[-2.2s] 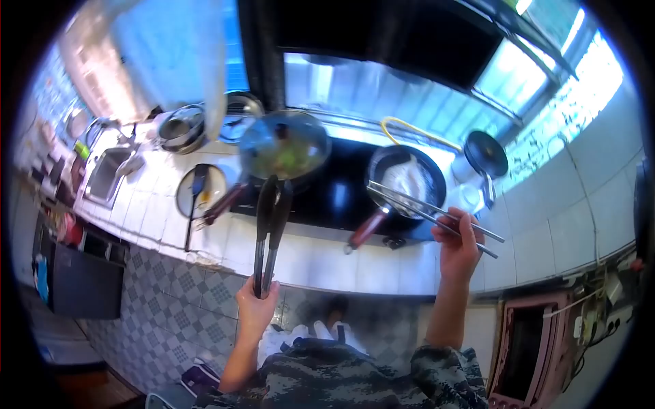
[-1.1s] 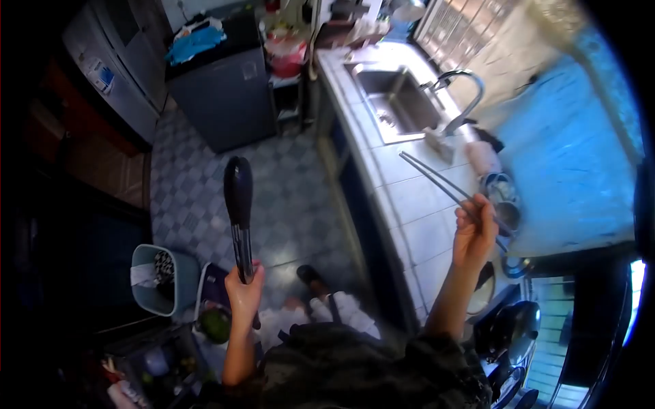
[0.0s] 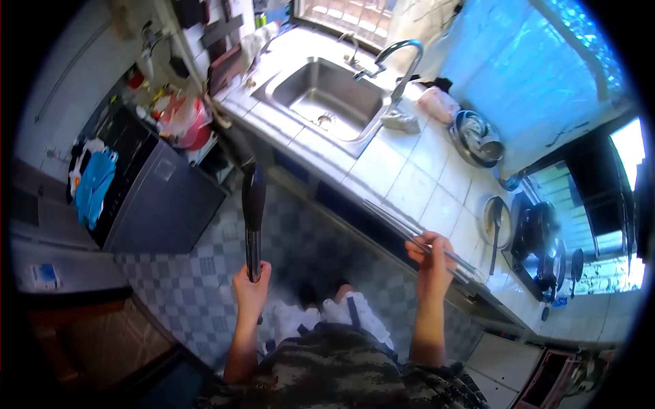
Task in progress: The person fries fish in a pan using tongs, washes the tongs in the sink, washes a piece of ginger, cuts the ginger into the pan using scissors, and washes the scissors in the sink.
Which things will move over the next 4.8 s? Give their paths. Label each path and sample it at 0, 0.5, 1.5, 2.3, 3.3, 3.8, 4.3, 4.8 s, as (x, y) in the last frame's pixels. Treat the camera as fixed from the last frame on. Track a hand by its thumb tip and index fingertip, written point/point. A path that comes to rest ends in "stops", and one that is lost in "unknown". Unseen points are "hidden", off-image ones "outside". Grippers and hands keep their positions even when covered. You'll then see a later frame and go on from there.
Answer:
black-tipped metal tongs: (254, 233) (260, 196) (462, 175) (541, 374) (575, 313) (584, 300) (591, 298) (576, 300)
pair of metal chopsticks: (420, 238) (422, 164) (427, 153) stops
left hand: (267, 265)/(264, 268) (275, 221)/(272, 223) (479, 214)/(473, 225) (516, 368)/(512, 368) (555, 298)/(557, 289) (563, 317)/(559, 317) (564, 306)/(569, 292) (555, 305)/(554, 301)
right hand: (440, 238)/(426, 234) (414, 168)/(417, 165) (452, 236)/(464, 224) (534, 369)/(533, 366) (572, 321)/(569, 319) (585, 306)/(583, 298) (589, 306)/(584, 301) (577, 303)/(571, 310)

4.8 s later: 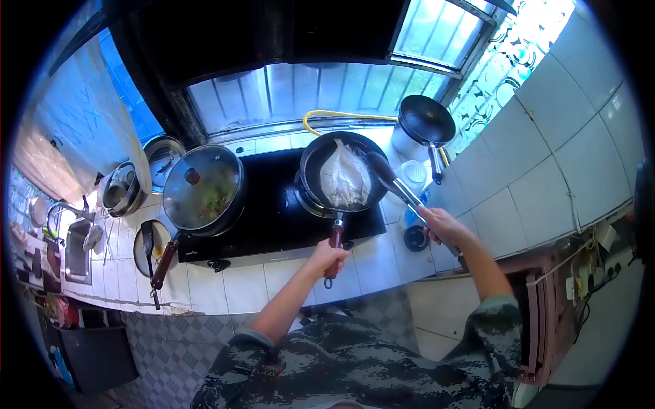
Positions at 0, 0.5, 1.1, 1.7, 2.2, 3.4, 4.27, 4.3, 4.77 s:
black-tipped metal tongs: (411, 199) (409, 192) (408, 194) (410, 197) (414, 185) (410, 174) (413, 174) (412, 173) (409, 169)
black frying pan with red-brown handle: (344, 173) (351, 171) (350, 173) (350, 171) (353, 174) (344, 189) stops
butterflied fish: (345, 176) (345, 176) (349, 176) (351, 176) (353, 179) (346, 190) stops
left hand: (350, 255)/(341, 250) (353, 260)/(345, 254) (354, 257)/(346, 251) (353, 257)/(345, 250) (344, 256)/(338, 249) (269, 228)/(272, 221) stops
right hand: (419, 205)/(423, 225) (413, 197)/(427, 215) (407, 194)/(423, 209) (413, 193)/(425, 212) (418, 188)/(434, 203) (420, 173)/(430, 191) (419, 169)/(427, 188) stops

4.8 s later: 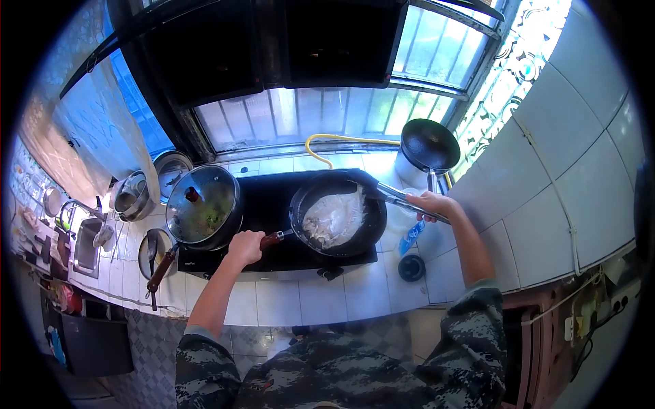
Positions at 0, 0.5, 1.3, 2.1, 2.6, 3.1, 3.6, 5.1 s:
black frying pan with red-brown handle: (338, 214) (338, 215) (338, 215) (337, 214) (338, 214) (337, 214) (338, 215) (354, 212)
left hand: (257, 248)/(260, 242) (257, 247)/(261, 243) (258, 248)/(261, 243) (257, 247)/(260, 243) (257, 247)/(260, 242) (257, 247)/(260, 242) (259, 249)/(262, 244) (271, 243)/(274, 237)
right hand: (406, 196)/(417, 215) (408, 205)/(416, 213) (407, 210)/(413, 213) (409, 209)/(412, 210) (410, 210)/(413, 211) (412, 212)/(415, 212) (413, 211)/(416, 211) (417, 211)/(429, 223)

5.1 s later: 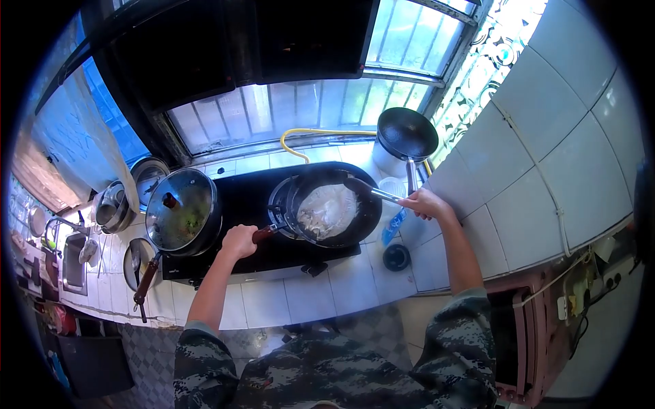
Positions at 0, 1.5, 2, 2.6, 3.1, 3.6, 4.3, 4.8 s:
black-tipped metal tongs: (389, 197) (365, 221) (367, 232) (365, 234) (365, 235) (373, 223) (375, 218) (373, 215)
black frying pan with red-brown handle: (334, 206) (312, 205) (311, 205) (310, 206) (312, 206) stops
butterflied fish: (327, 210) (327, 210) (311, 208) stops
left hand: (252, 243)/(255, 237) (266, 270)/(264, 266) stops
right hand: (398, 200)/(410, 212) (372, 209)/(398, 229) (374, 225)/(391, 245) (371, 228)/(387, 247) (373, 229)/(392, 247) (380, 215)/(403, 234) (386, 214)/(400, 231) (384, 211)/(405, 228)

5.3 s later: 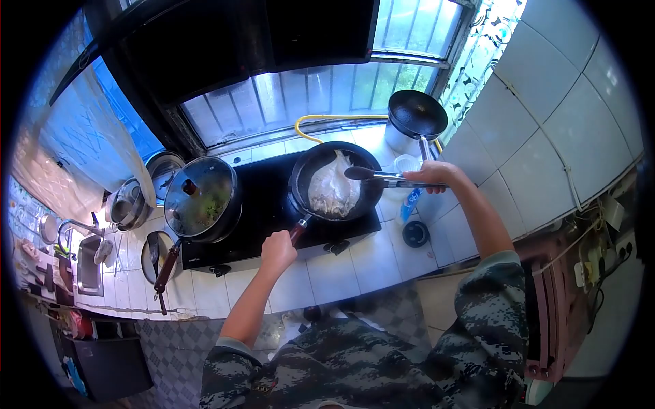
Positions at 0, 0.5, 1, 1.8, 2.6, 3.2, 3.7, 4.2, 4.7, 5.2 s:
black-tipped metal tongs: (394, 180) (391, 178) (394, 177) (392, 168) (391, 178) (389, 192) (385, 190) (385, 186) (390, 175) (390, 172)
black frying pan with red-brown handle: (337, 181) (338, 181) (338, 181) hidden (339, 192) (332, 203) (332, 202) (330, 203) (332, 196) (332, 193)
butterflied fish: (334, 187) (334, 186) (335, 184) (329, 174) (329, 174) (329, 174) (321, 193) (314, 199) (312, 193) (310, 191)
right hand: (403, 175)/(426, 189) (405, 174)/(427, 189) (405, 173)/(428, 187) (404, 164)/(425, 179) (405, 175)/(423, 189) (404, 193)/(410, 199) (397, 196)/(405, 197) (400, 193)/(405, 191) (402, 181)/(406, 179) (403, 180)/(408, 177)

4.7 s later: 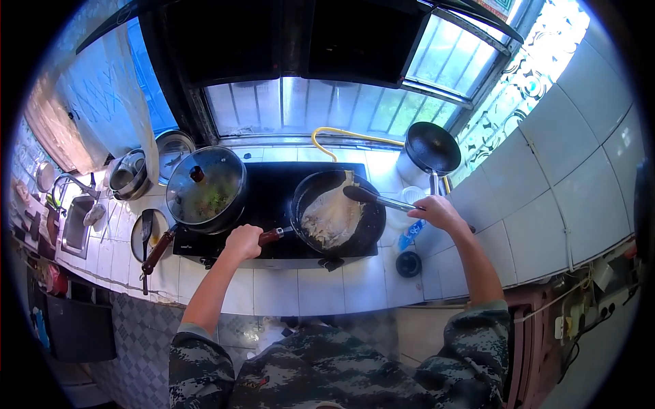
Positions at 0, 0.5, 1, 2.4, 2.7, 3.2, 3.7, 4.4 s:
black-tipped metal tongs: (400, 206) (401, 203) (402, 203) (418, 179) (418, 165) (380, 236) (375, 264) (400, 225)
butterflied fish: (332, 214) (330, 212) (330, 209) (352, 188) (360, 169) (332, 214) (326, 222) (325, 210)
left hand: (254, 246)/(258, 242) (258, 246)/(262, 242) (260, 246)/(264, 240) (260, 246)/(263, 241) (261, 248)/(265, 243) (264, 256)/(266, 248) (280, 279)/(283, 271) (293, 285)/(291, 278)
right hand: (410, 214)/(414, 212) (412, 213)/(417, 211) (414, 212)/(421, 211) (430, 189)/(440, 187) (428, 177)/(440, 173) (381, 243)/(389, 231) (380, 270)/(380, 257) (406, 243)/(417, 221)

